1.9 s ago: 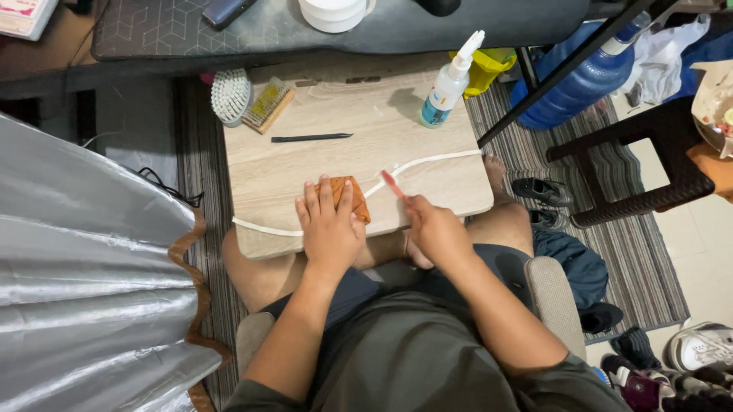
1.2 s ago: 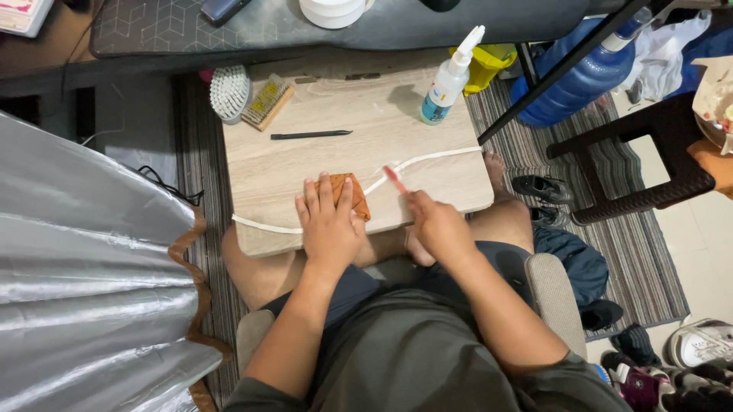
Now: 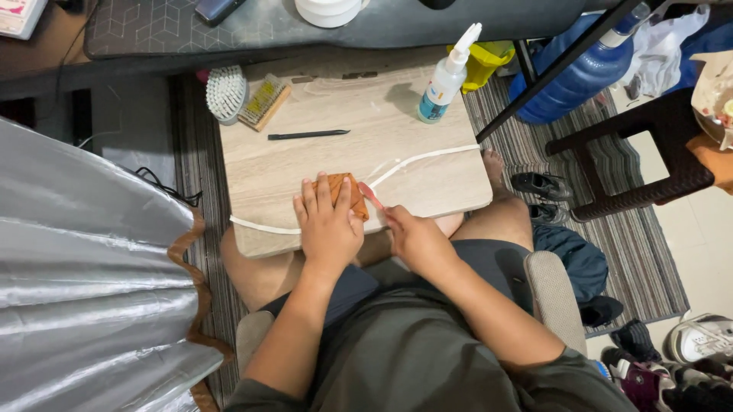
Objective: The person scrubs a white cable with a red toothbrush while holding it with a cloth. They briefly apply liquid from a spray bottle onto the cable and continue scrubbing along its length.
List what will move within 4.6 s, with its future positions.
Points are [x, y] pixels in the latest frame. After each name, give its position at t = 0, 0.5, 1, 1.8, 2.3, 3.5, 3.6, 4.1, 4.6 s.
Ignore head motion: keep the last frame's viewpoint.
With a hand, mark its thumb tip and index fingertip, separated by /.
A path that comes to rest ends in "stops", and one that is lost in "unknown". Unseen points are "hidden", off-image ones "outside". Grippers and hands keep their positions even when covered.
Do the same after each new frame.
red toothbrush: [374, 200] [387, 190] [396, 190] [409, 176] [385, 195] [378, 200] [384, 194] [373, 204] [408, 174]
right hand: [389, 223]/[388, 217] [398, 217]/[398, 210] [408, 211]/[406, 205] [421, 199]/[422, 195] [401, 218]/[400, 210] [391, 222]/[389, 213] [399, 216]/[396, 208] [388, 224]/[385, 219] [422, 198]/[420, 191]

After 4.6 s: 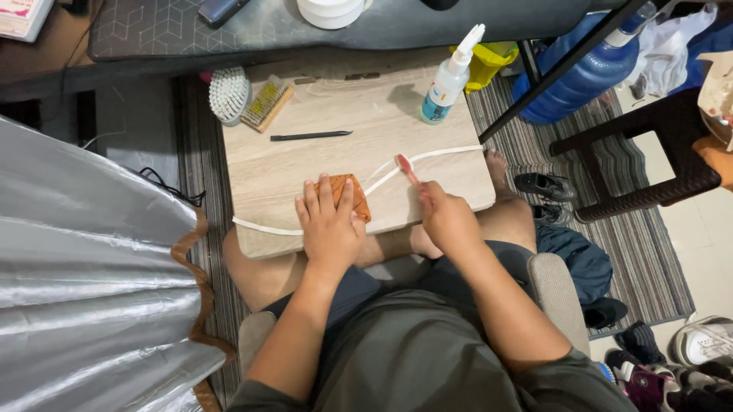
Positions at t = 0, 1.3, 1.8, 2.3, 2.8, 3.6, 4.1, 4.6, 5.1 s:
red toothbrush: [410, 175] [393, 190] [380, 204] [387, 196] [398, 185] [409, 179] [395, 192] [376, 207] [405, 181]
right hand: [425, 199]/[422, 191] [409, 210]/[407, 202] [397, 225]/[394, 217] [404, 220]/[400, 209] [412, 206]/[410, 199] [422, 200]/[421, 192] [409, 211]/[408, 203] [392, 227]/[388, 220] [418, 204]/[417, 198]

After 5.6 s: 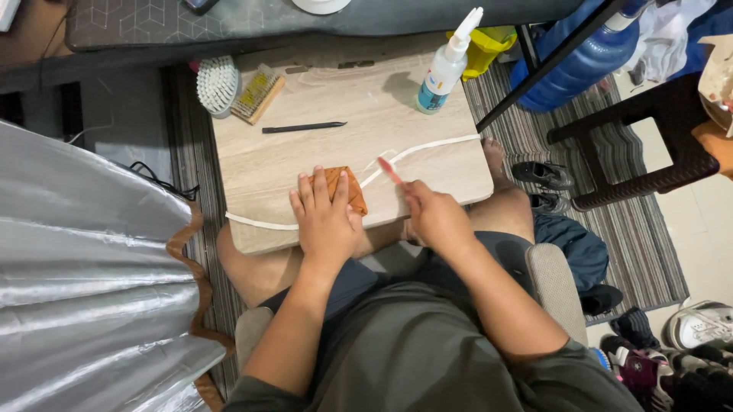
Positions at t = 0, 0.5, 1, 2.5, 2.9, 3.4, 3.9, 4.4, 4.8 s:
red toothbrush: [394, 176] [375, 195] [412, 163] [398, 172] [373, 194] [405, 168] [391, 178] [377, 193] [406, 166]
right hand: [409, 198]/[408, 192] [390, 218]/[388, 210] [424, 186]/[424, 179] [414, 195]/[412, 186] [391, 215]/[388, 206] [417, 189]/[420, 183] [405, 203]/[405, 193] [393, 215]/[392, 206] [420, 189]/[419, 185]

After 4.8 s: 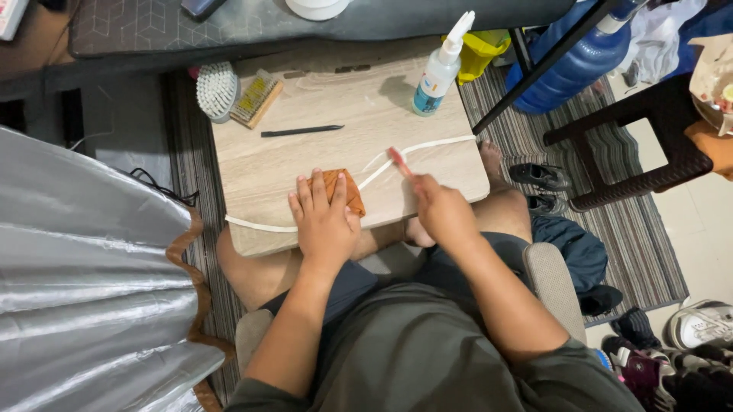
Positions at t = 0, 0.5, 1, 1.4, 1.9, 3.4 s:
red toothbrush: [403, 168] [392, 178] [377, 198] [408, 166] [392, 178] [401, 167]
right hand: [418, 190]/[416, 186] [407, 199]/[407, 193] [395, 216]/[393, 209] [421, 188]/[420, 182] [409, 197]/[404, 190] [414, 190]/[416, 185]

